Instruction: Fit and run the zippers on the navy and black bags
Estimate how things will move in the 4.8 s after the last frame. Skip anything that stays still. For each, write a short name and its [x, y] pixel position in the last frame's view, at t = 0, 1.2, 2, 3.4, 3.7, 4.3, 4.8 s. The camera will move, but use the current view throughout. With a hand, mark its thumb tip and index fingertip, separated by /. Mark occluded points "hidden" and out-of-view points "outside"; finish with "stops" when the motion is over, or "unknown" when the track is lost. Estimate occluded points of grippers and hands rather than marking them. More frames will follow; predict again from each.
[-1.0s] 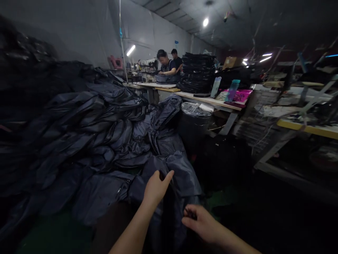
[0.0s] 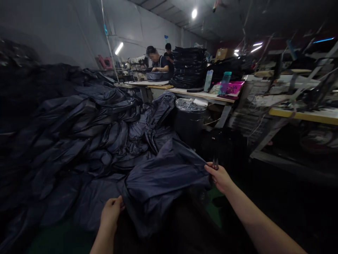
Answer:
navy and black zippered bag: [161, 185] [152, 197] [148, 182] [159, 185] [159, 184] [161, 191] [155, 190]
small black thread snips: [215, 164] [192, 169] [190, 165] [174, 186] [174, 187] [177, 192] [179, 197]
left hand: [123, 193]/[120, 197] [109, 184]/[106, 182] [129, 201]/[132, 206] [163, 189]/[164, 186] [165, 191]/[167, 188] [166, 195]/[170, 193] [162, 196]/[165, 195]
right hand: [205, 166]/[205, 165] [181, 173]/[182, 176] [180, 166]/[180, 167] [173, 190]/[171, 185] [172, 191]/[171, 187] [181, 176]/[179, 176] [171, 202]/[166, 202]

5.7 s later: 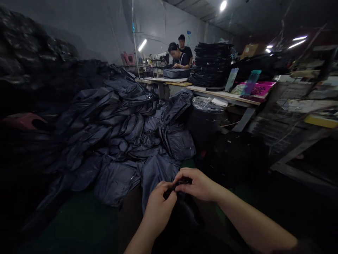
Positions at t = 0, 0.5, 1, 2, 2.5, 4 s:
small black thread snips: [184, 181] [180, 184] [178, 173] [180, 185] hidden [181, 187]
left hand: [176, 191]/[180, 188] [177, 194]/[176, 186] [170, 188]/[169, 185] [164, 185]/[165, 181] [166, 187]/[167, 181] [169, 192]/[171, 188]
right hand: [177, 190]/[175, 185] [176, 196]/[173, 190] [170, 176]/[174, 182] [171, 186]/[173, 185] [171, 184]/[174, 186] [178, 192]/[176, 184]

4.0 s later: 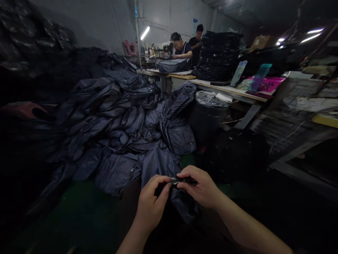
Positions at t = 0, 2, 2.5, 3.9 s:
navy and black zippered bag: [166, 175] [137, 183] [131, 185] [133, 178]
small black thread snips: [182, 181] [177, 176] [176, 179] hidden
left hand: [170, 186]/[172, 182] [113, 209]/[110, 209] [160, 173]/[161, 172] [162, 161]/[161, 163]
right hand: [179, 186]/[177, 178] [172, 178]/[172, 178] [170, 180]/[171, 181] [166, 167]/[166, 166]

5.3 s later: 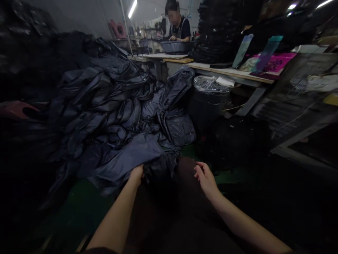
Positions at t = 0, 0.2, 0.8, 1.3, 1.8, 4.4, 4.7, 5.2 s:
navy and black zippered bag: hidden hidden [106, 133] [98, 178] [122, 197] [149, 195] [150, 200] [145, 193]
small black thread snips: hidden hidden hidden [223, 148] [224, 193] hidden hidden [215, 146]
right hand: [197, 166]/[196, 163] [199, 172]/[199, 169] [201, 168]/[203, 156] [215, 143]/[212, 136] [212, 183]/[204, 182] [219, 201]/[212, 189] [216, 188]/[215, 187] [206, 147]/[205, 149]

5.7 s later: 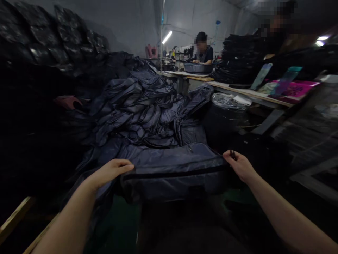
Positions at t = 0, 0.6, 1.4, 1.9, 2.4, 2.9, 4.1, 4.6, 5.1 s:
navy and black zippered bag: [169, 169] [179, 173] [174, 170] [173, 171] [171, 173] [169, 173] [171, 171] stops
small black thread snips: [233, 155] [240, 193] [200, 161] [204, 166] [201, 168] [197, 166] [196, 164] [205, 161] [204, 159]
left hand: [135, 166]/[133, 171] [189, 168]/[188, 165] [195, 157]/[191, 158] [187, 152]/[186, 152] [192, 165]/[192, 165] [190, 164]/[189, 163] [162, 137]/[157, 138] [143, 141]/[141, 138] [192, 160]/[195, 161]
right hand: [223, 155]/[224, 157] [232, 195]/[228, 193] [200, 164]/[201, 162] [199, 166]/[202, 164] [197, 170]/[199, 169] [197, 167]/[199, 166] [195, 165]/[197, 165] [200, 159]/[200, 158] [201, 158]/[201, 157]

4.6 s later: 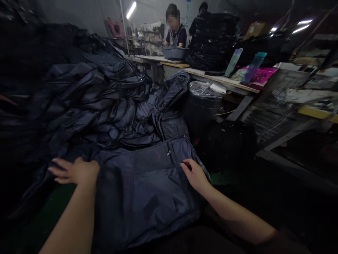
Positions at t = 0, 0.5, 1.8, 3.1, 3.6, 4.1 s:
navy and black zippered bag: [148, 190] [150, 189] [150, 189] [174, 180] [163, 191] [157, 162]
small black thread snips: [187, 166] [187, 164] [186, 161] hidden [212, 173] [189, 157]
left hand: [106, 155]/[102, 152] [174, 166]/[177, 167] [128, 146]/[120, 141] [180, 152]/[175, 163] [170, 162]/[172, 166] [178, 153]/[178, 153]
right hand: [183, 165]/[182, 163] [183, 164]/[183, 161] [182, 159]/[184, 154] [222, 187]/[214, 181] [202, 181]/[196, 166] [188, 158]/[184, 157]

